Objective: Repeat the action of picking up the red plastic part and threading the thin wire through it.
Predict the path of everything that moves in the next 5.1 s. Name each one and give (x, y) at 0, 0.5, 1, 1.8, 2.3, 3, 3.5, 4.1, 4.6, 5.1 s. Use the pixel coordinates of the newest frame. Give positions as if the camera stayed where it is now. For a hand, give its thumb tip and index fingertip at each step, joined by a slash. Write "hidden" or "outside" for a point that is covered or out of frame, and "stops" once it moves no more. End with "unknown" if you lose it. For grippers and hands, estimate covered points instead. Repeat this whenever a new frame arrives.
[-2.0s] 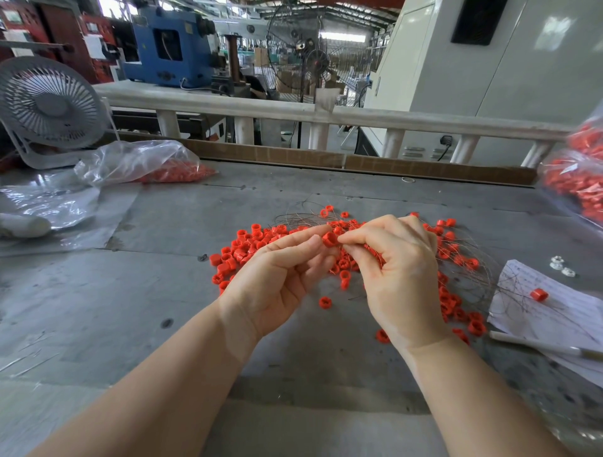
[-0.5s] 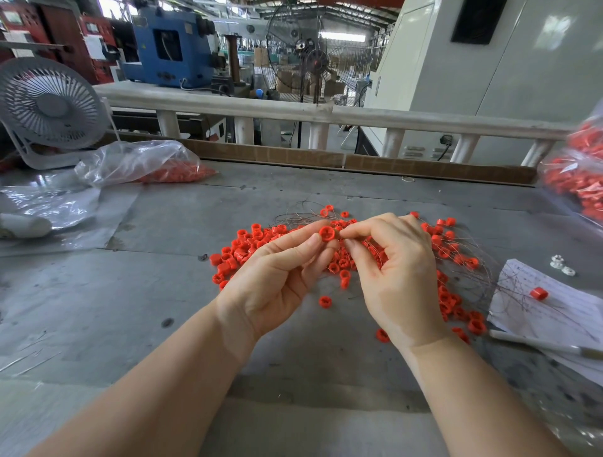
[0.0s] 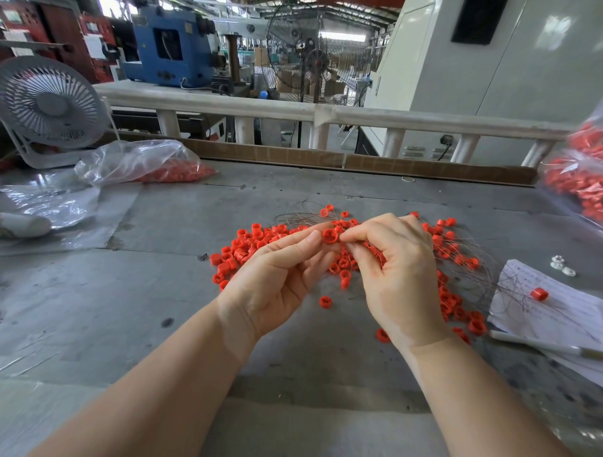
red plastic ring cap: (330, 236) (330, 238) (330, 236) (325, 230) (326, 230) (329, 234) (327, 231) (329, 230) (326, 230) (318, 241)
left hand: (321, 238)/(338, 227) (324, 245)/(338, 229) (323, 249)/(339, 228) (320, 245)/(333, 225) (320, 243)/(333, 226) (321, 242)/(336, 225) (321, 242)/(333, 224) (321, 242)/(335, 223) (319, 242)/(331, 223) (313, 249)/(321, 234)
right hand: (348, 237)/(342, 239) (348, 238)/(342, 240) (347, 237)/(341, 239) (343, 238)/(334, 233) (343, 237)/(338, 236) (348, 239)/(343, 239) (334, 243)/(331, 239) (335, 242)/(330, 242) (333, 244)/(327, 246) (389, 250)/(381, 247)

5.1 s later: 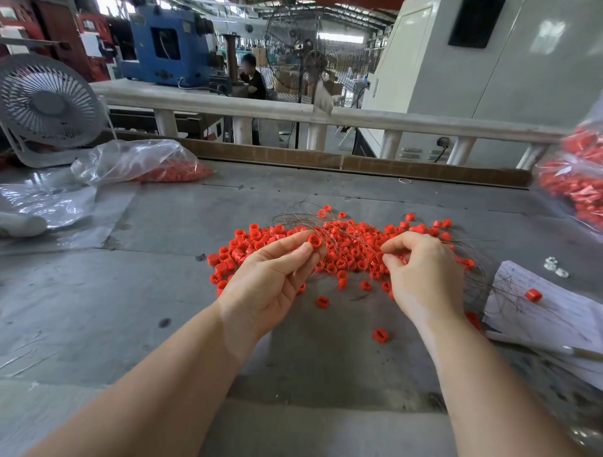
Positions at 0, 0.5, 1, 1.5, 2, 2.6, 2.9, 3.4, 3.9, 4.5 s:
red plastic ring cap: (316, 241) (317, 237) (313, 234) (314, 232) (320, 236) (325, 239) stops
small red plastic insert: (366, 286) (366, 286) (366, 286) (360, 267) (352, 243) (354, 233) (353, 232) (343, 233) (342, 232) (337, 236)
left hand: (311, 250)/(318, 234) (313, 246)/(322, 231) (311, 243)/(319, 229) (311, 241)/(319, 226) (317, 242)/(327, 229) (321, 247)/(332, 232) (321, 246)/(332, 232) (325, 244)/(335, 230) (327, 244)/(338, 228) (327, 244)/(340, 230)
right hand: (385, 251)/(378, 248) (376, 264)/(372, 262) (367, 267)/(363, 271) (359, 257)/(362, 257) (349, 249)/(353, 239) (360, 238)/(349, 227) (357, 239)/(352, 232) (342, 235)/(342, 228) (343, 233)/(342, 229) (338, 239)/(336, 235)

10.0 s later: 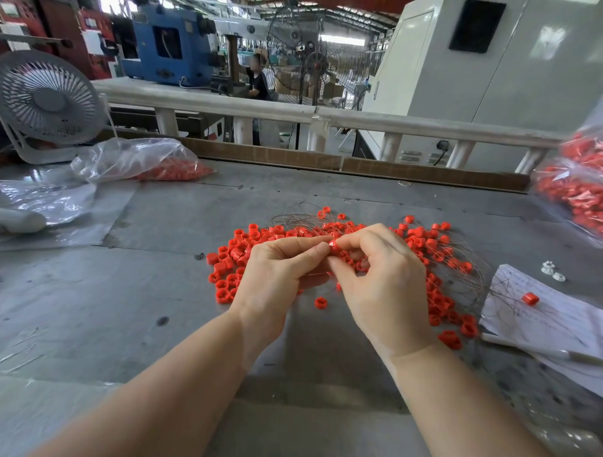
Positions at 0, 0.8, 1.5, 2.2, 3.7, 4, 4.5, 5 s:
red plastic ring cap: (334, 247) (339, 248) (332, 245) (323, 235) (329, 239) (331, 241) (329, 238) (335, 238)
small red plastic insert: (336, 247) (340, 248) (333, 245) (324, 234) (329, 239) (332, 241) (330, 237) (336, 238)
thin metal wire: (318, 273) (318, 276) (339, 234) (362, 236) (326, 227) (319, 219) (307, 222) (327, 227)
left hand: (330, 246)/(341, 241) (331, 242)/(348, 250) (331, 251)/(337, 239) (325, 242)/(333, 228) (331, 247)/(339, 232) (332, 249)/(339, 235) (330, 245)/(339, 233) (336, 248)/(343, 229)
right hand: (333, 252)/(337, 248) (339, 246)/(347, 254) (338, 251)/(341, 226) (410, 220)/(477, 194) (325, 242)/(330, 234) (326, 244)/(331, 239) (320, 242)/(327, 237) (333, 238)/(333, 237)

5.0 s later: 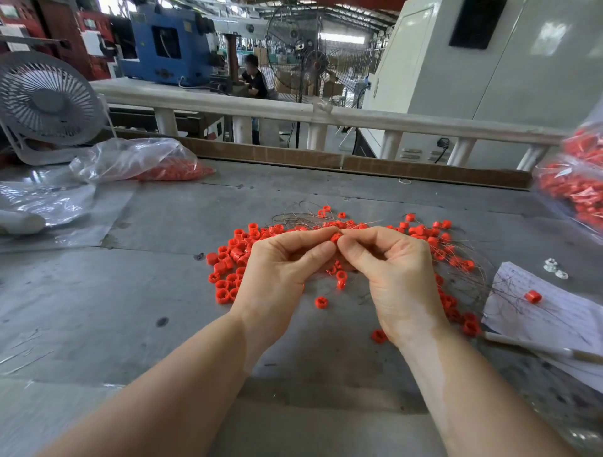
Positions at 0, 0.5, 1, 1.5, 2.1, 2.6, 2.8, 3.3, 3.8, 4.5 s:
thin metal wire: (327, 226) (330, 232) (317, 218) (328, 222) (329, 226) (327, 225) (323, 217) (369, 218) (350, 225) (328, 251)
left hand: (336, 247)/(343, 228) (338, 249)/(346, 234) (324, 239)/(340, 230) (328, 240)/(342, 227) (327, 245)/(336, 231) (323, 241)/(335, 235) (325, 243)/(335, 235) (334, 246)/(340, 230) (336, 244)/(344, 231) (329, 240)/(340, 240)

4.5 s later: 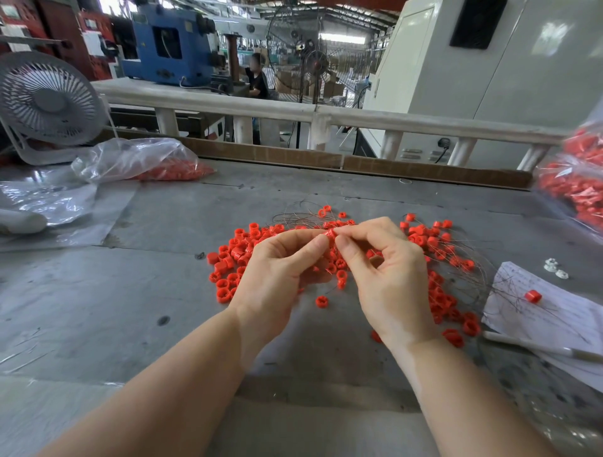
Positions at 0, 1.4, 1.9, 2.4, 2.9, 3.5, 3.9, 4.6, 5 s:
red plastic ring cap: (331, 235) (332, 238) (332, 241) (340, 244) (344, 242) (344, 247) (340, 255) (338, 254) (335, 254)
small red plastic insert: (333, 234) (333, 237) (333, 241) (341, 244) (345, 242) (345, 247) (341, 255) (339, 254) (336, 254)
thin metal wire: (329, 251) (323, 264) (323, 267) (319, 275) (333, 252) (335, 254) (335, 262) (326, 270) (318, 275)
left hand: (330, 240)/(340, 239) (329, 242)/(344, 237) (332, 248)/(342, 246) (334, 242)/(351, 256) (333, 243)/(347, 235) (336, 250)/(344, 242) (345, 263)/(341, 251) (327, 234)/(347, 253) (335, 241)/(344, 250)
right hand: (338, 236)/(332, 234) (341, 239)/(331, 238) (341, 241)/(333, 243) (339, 247)/(342, 247) (338, 243)/(341, 243) (337, 251)/(341, 249) (348, 257)/(342, 257) (329, 257)/(345, 261) (330, 254)/(348, 261)

